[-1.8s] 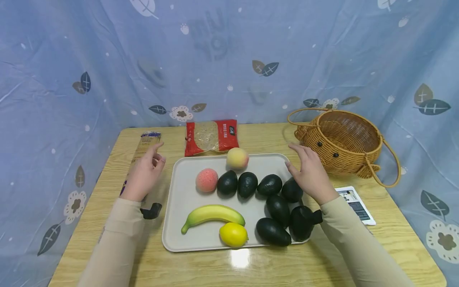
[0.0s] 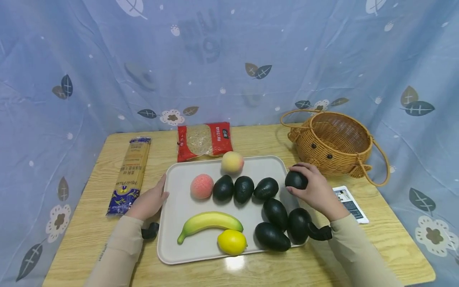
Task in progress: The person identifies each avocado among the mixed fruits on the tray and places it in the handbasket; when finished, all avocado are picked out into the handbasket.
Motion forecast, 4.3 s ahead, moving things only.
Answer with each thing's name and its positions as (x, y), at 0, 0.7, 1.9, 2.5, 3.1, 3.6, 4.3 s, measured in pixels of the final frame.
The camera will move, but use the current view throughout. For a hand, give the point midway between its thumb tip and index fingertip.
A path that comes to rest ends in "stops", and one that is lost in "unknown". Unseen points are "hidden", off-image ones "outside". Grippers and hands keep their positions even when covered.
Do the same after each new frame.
dark green avocado: (296, 180) (335, 125) hidden hidden hidden hidden hidden
dark green avocado: (299, 225) (299, 225) (299, 225) (299, 225) (299, 225) (297, 222) (318, 181)
right hand: (291, 179) (336, 117) (334, 123) (306, 151) (300, 211) (293, 221) (313, 178)

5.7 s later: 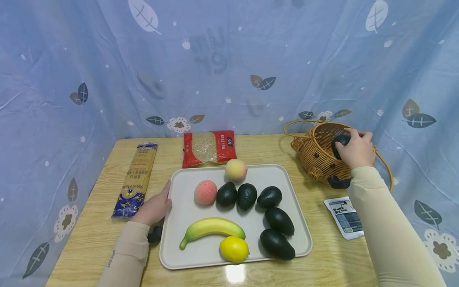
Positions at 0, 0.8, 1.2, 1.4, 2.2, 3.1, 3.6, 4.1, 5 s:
dark green avocado: (341, 144) (324, 146) (324, 146) (324, 146) (324, 146) (324, 146) (324, 146) hidden hidden
dark green avocado: (270, 198) (270, 198) (270, 198) (270, 198) (267, 200) (308, 153) (340, 141) (334, 147) (334, 147)
right hand: (346, 134) (315, 142) (281, 173) (273, 183) (262, 198) (304, 148) (341, 134) (341, 136) (294, 176)

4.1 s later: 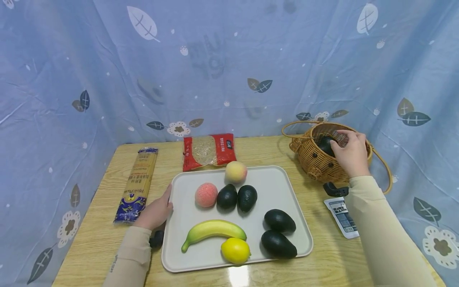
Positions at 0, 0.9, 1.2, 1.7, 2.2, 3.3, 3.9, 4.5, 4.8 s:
dark green avocado: (280, 222) (280, 222) (280, 222) (279, 221) (279, 224) (314, 160) (339, 138) hidden hidden
right hand: (338, 136) (293, 176) (278, 202) (272, 216) (269, 221) (313, 153) (339, 132) (344, 134) (329, 139)

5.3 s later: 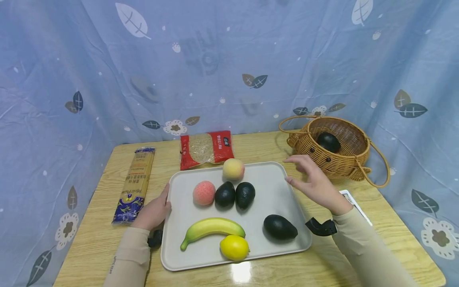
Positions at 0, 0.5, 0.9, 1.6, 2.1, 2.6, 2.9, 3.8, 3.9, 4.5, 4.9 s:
dark green avocado: (280, 227) (280, 227) (278, 231) (286, 204) (315, 155) (338, 133) (342, 130) (343, 149) stops
right hand: (286, 171) (269, 226) (272, 241) (278, 205) (309, 147) (336, 124) (341, 123) (315, 130) (304, 135) (250, 170) (236, 186)

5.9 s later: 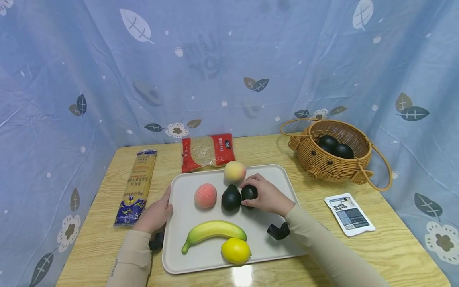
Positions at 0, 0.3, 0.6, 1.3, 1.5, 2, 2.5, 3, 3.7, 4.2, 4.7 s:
dark green avocado: (249, 195) (263, 180) (289, 159) (327, 136) (332, 138) (332, 141) (332, 145) (332, 149) stops
dark green avocado: (231, 199) (231, 199) (231, 199) (231, 199) (231, 199) (231, 199) (231, 199) (231, 199) (261, 198) (264, 191) (292, 154)
right hand: (244, 197) (257, 180) (283, 158) (324, 133) (331, 132) (337, 133) (308, 140) (280, 162) (255, 199) (258, 195) (287, 154)

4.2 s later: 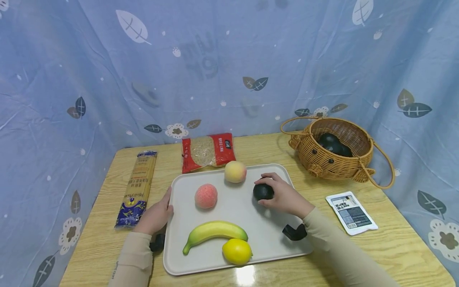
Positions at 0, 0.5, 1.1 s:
dark green avocado: (263, 192) (291, 155) (328, 129)
right hand: (259, 195) (288, 153) (327, 125)

